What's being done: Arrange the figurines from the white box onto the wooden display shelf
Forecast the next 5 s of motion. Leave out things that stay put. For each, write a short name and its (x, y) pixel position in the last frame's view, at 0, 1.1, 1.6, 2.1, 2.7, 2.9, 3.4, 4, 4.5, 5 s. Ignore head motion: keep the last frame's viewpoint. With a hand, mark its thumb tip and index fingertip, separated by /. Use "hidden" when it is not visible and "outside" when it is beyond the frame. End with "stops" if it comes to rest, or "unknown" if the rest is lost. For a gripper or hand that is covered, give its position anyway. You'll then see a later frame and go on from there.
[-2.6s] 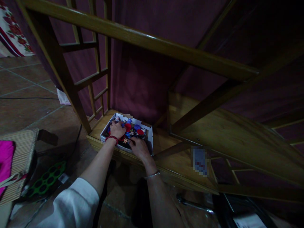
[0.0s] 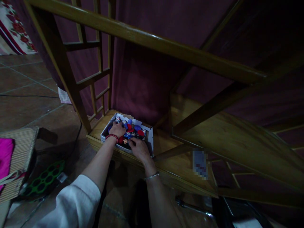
right hand: (129, 141)/(128, 141) (131, 143)/(129, 143) (131, 143)/(129, 143) (131, 143)/(130, 144) (132, 143)/(130, 143) (132, 143)/(130, 144) (131, 142)/(129, 143) (129, 137)/(129, 141) (126, 132)/(125, 132) (124, 134)/(123, 133)

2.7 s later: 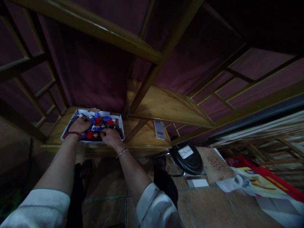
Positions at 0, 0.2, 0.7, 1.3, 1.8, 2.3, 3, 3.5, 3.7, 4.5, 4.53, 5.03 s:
right hand: (103, 134)/(101, 135) (102, 134)/(101, 135) (102, 133)/(101, 135) (98, 129)/(100, 133) (93, 126)/(93, 126) (92, 127)/(91, 127) (93, 129)/(91, 129) (94, 130)/(92, 129) (95, 131)/(94, 131) (95, 133)/(93, 131) (95, 133)/(93, 131) (99, 127)/(95, 126)

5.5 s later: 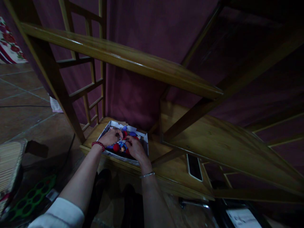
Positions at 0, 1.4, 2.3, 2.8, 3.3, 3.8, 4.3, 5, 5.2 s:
small white and purple figurine: (123, 144) (134, 144) (136, 141) (136, 141) (137, 141) (136, 141) stops
round purple figurine base: hidden hidden hidden hidden hidden hidden (114, 136) (122, 138) (125, 137)
left hand: (119, 139)/(123, 139) (131, 148)/(132, 144) (112, 137)/(115, 136) (113, 150)/(113, 150) (113, 148)/(113, 147) (112, 139)/(115, 139) (111, 134)/(113, 133) (119, 134)/(124, 133) (123, 135)/(128, 133)
right hand: (126, 142)/(124, 138) (134, 146)/(134, 140) (135, 142)/(134, 137) (135, 143)/(135, 138) (136, 142)/(136, 138) (136, 142)/(136, 138) stops

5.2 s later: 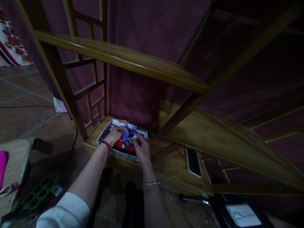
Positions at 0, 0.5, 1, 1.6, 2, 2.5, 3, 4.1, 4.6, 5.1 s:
round purple figurine base: (125, 134) (128, 136) (128, 135) (128, 134) (128, 135) (129, 136) (130, 137) stops
left hand: (124, 132)/(128, 130) (131, 133)/(132, 132) (133, 134)/(132, 132) (128, 133)/(132, 129) (128, 135)/(132, 130) (129, 133)/(133, 130) (132, 134)/(134, 132) stops

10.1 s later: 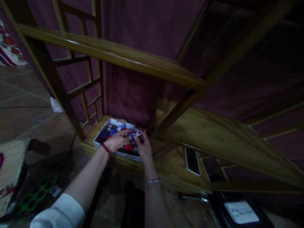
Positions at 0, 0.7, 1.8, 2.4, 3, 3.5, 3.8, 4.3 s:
small white and purple figurine: (137, 134) (137, 134) (137, 132) (143, 152) (180, 185) (215, 172) (215, 163) (216, 143)
round purple figurine base: (132, 137) (132, 136) (132, 134) (136, 160) (173, 217) (211, 191) (207, 174) (208, 152)
left hand: (133, 138)/(136, 132) (133, 138)/(136, 131) (133, 138)/(135, 131) (138, 167)/(139, 151) outside/(175, 193) (212, 199)/(208, 174) (209, 180)/(205, 159) (214, 158)/(212, 148)
right hand: (136, 136)/(136, 131) (136, 136)/(137, 131) (136, 137)/(137, 131) (141, 157)/(140, 148) (174, 197)/(172, 175) (209, 183)/(205, 164) (212, 172)/(208, 157) (212, 152)/(211, 139)

